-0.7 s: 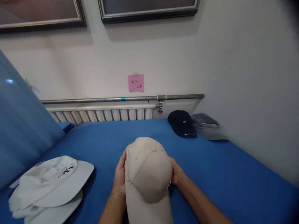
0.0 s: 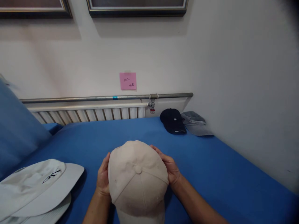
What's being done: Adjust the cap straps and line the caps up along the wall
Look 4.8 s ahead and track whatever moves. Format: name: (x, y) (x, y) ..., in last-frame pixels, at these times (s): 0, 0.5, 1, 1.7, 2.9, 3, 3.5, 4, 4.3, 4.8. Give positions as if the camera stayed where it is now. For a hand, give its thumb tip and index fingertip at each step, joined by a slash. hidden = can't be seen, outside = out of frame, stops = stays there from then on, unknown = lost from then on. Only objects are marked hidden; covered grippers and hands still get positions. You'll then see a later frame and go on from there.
beige baseball cap: (139, 182) (138, 180) (133, 172) (117, 163) (152, 123) stops
left hand: (113, 155)/(119, 152) (115, 152)/(121, 150) (109, 152)/(112, 149) (90, 155)/(92, 147) (125, 149)/(126, 152) (126, 150)/(128, 152) (130, 151)/(131, 153) stops
right hand: (155, 154)/(151, 147) (156, 149)/(153, 143) (148, 151)/(144, 151) (139, 169)/(140, 165) (159, 132)/(162, 133) (159, 130)/(162, 131) (160, 130)/(162, 131) (161, 133)/(162, 133) (160, 134)/(162, 134) (161, 136)/(163, 134)

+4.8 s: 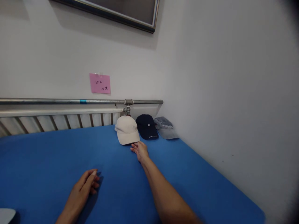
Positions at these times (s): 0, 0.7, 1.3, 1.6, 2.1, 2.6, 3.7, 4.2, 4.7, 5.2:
white cap with black CK logo: (7, 216) (7, 216) outside (23, 199) (129, 212) outside outside outside outside outside
left hand: (98, 169)/(99, 171) (70, 177)/(71, 178) outside outside (86, 217)/(83, 209) outside/(65, 209) unknown
right hand: (135, 143)/(137, 141) (110, 187)/(107, 187) (112, 186)/(108, 189) (116, 183)/(112, 181) (129, 180)/(122, 177) (127, 190)/(127, 186) (132, 190)/(130, 186) (131, 188)/(129, 185) (153, 214)/(143, 200) outside

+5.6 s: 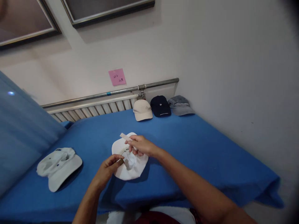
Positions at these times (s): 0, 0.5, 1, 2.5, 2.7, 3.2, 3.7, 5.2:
left hand: (124, 160)/(124, 159) (120, 162)/(119, 159) (118, 160)/(118, 157) (119, 161)/(119, 158) (119, 162)/(119, 158) (120, 161)/(120, 158) (123, 163)/(121, 159) (124, 162)/(122, 160)
right hand: (127, 145)/(126, 146) (128, 153)/(129, 153) (126, 159)/(126, 160) (126, 161)/(127, 162) (125, 162)/(127, 162) (125, 161)/(127, 164) (128, 161)/(127, 162) (136, 160)/(128, 158)

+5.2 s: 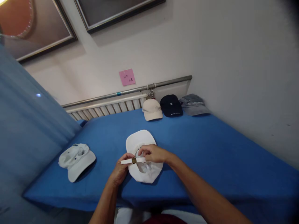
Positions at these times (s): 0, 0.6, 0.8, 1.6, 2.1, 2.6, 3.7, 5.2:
white cap with black CK logo: (143, 157) (143, 158) (143, 158) (143, 158) (143, 159) (144, 158) (145, 164) (146, 165)
left hand: (135, 160)/(133, 158) (118, 152)/(122, 153) (118, 157)/(118, 157) unknown
right hand: (146, 159)/(138, 157) (152, 143)/(149, 142) (160, 138)/(157, 138) (170, 149)/(163, 145) (168, 148)/(160, 145) (164, 151)/(159, 153) (154, 167)/(147, 161) (153, 163)/(150, 160)

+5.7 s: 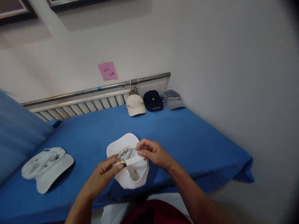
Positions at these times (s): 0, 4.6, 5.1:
white cap with black CK logo: (128, 161) (110, 173) (107, 176)
right hand: (138, 152)/(136, 151) (133, 158)/(129, 157) (132, 161)/(129, 159)

